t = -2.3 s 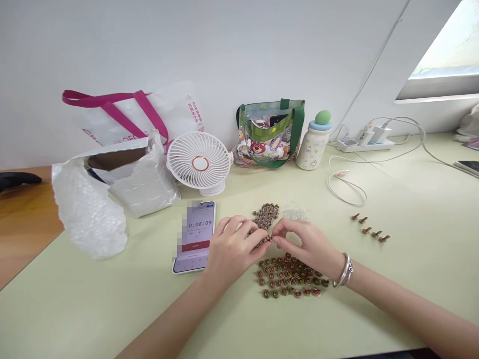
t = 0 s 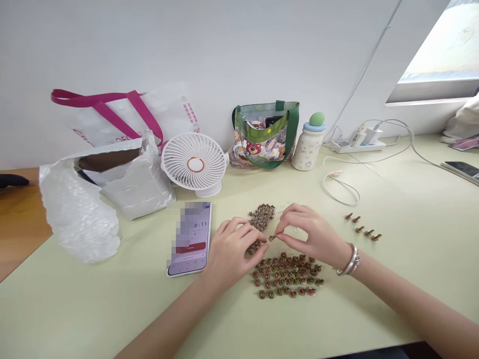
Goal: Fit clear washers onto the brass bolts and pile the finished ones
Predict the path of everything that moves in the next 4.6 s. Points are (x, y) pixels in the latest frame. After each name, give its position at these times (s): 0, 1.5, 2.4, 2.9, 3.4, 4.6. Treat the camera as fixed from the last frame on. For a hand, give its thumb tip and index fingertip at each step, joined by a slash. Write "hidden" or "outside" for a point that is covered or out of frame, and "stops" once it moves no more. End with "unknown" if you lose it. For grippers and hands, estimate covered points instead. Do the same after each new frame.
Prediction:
left hand: (264, 243)/(263, 243) (264, 241)/(264, 233) (264, 243)/(261, 243) stops
right hand: (281, 236)/(280, 238) (277, 233)/(276, 234) (270, 239)/(271, 243) (269, 244)/(271, 243) (272, 243)/(271, 240) (272, 242)/(272, 244)

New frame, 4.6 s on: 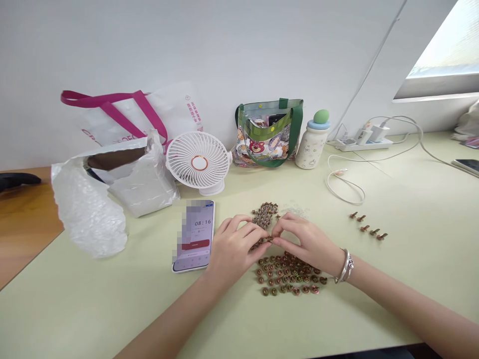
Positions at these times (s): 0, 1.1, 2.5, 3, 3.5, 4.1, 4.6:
brass bolt: (269, 239) (269, 238) (300, 250) hidden hidden hidden hidden
right hand: (275, 240)/(275, 241) (296, 213)/(295, 213) (309, 244)/(307, 250) (286, 218)/(280, 219) (284, 224)/(280, 223) (278, 239)/(273, 239) (273, 243)/(272, 241)

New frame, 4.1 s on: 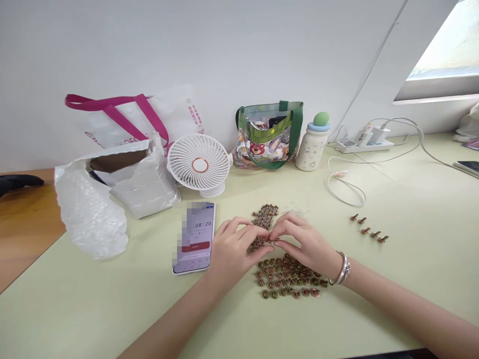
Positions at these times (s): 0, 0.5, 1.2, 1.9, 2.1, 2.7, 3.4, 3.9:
brass bolt: (269, 242) (270, 242) (270, 237) (272, 239) (274, 238) (282, 254) hidden hidden
left hand: (270, 243)/(265, 238) (268, 242)/(265, 243) (266, 240)/(262, 241) (268, 243)/(265, 242) (266, 240)/(266, 240) (261, 238)/(264, 240) (265, 240)/(265, 236) (266, 241)/(264, 239)
right hand: (278, 241)/(273, 242) (273, 245)/(272, 243) (290, 221)/(289, 218) (277, 241)/(275, 239) (280, 238)/(281, 238) (283, 243)/(281, 246) (274, 232)/(275, 231) (274, 240)/(276, 239)

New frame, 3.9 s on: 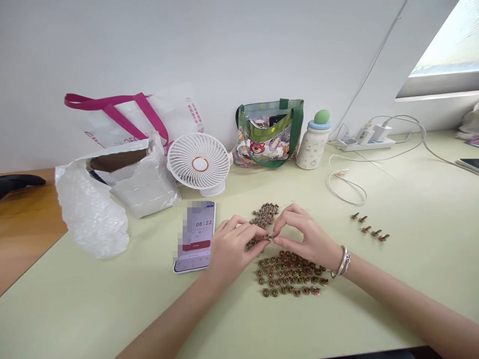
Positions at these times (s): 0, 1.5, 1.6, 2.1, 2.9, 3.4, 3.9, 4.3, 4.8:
brass bolt: (269, 238) (270, 238) (271, 237) (271, 238) (275, 248) (275, 254) (275, 254) hidden hidden
left hand: (266, 239)/(264, 238) (264, 241)/(262, 242) (264, 241)/(262, 242) (266, 240)/(263, 242) (258, 231)/(262, 234) (260, 235)/(264, 238) (260, 234)/(263, 236) (266, 239)/(266, 235) (264, 237)/(262, 237)
right hand: (275, 239)/(276, 237) (284, 227)/(286, 227) (289, 219)/(291, 218) (285, 223)/(286, 221) (278, 246)/(279, 247) (279, 235)/(274, 234) (271, 229)/(270, 233) (276, 238)/(276, 242) (274, 238)/(274, 236)

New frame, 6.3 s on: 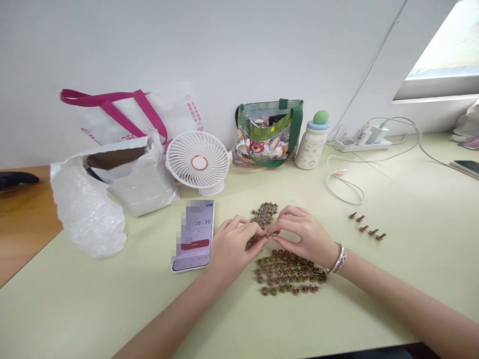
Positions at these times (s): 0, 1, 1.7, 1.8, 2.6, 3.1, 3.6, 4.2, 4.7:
brass bolt: (270, 235) (269, 234) (270, 234) (273, 237) (279, 247) (279, 247) hidden hidden hidden
right hand: (275, 238)/(271, 235) (292, 211)/(289, 212) (276, 233)/(279, 234) (277, 235)/(279, 235) (265, 232)/(265, 233) (274, 232)/(274, 234) (274, 235)/(269, 231) (272, 240)/(273, 238) (278, 242)/(276, 243)

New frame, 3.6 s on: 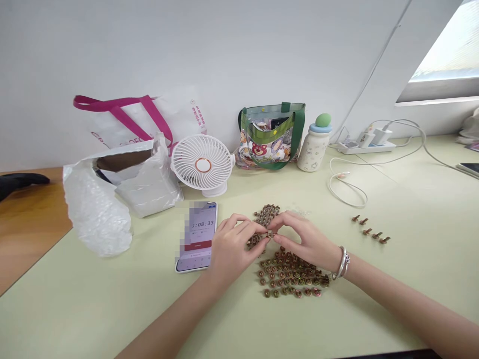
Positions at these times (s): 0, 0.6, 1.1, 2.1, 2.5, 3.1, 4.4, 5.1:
handful of brass bolts: (255, 239) (258, 242) (259, 246) (260, 249) (258, 247) (256, 244) stops
brass bolt: (270, 234) (272, 238) (271, 241) (273, 244) (274, 241) (269, 238) (293, 249) (293, 250)
right hand: (277, 237)/(272, 233) (275, 242)/(275, 240) (280, 244)/(279, 245) (280, 245)/(279, 246) (279, 242)/(278, 243) (296, 215)/(294, 215) (298, 244)/(299, 247) (278, 220)/(276, 222)

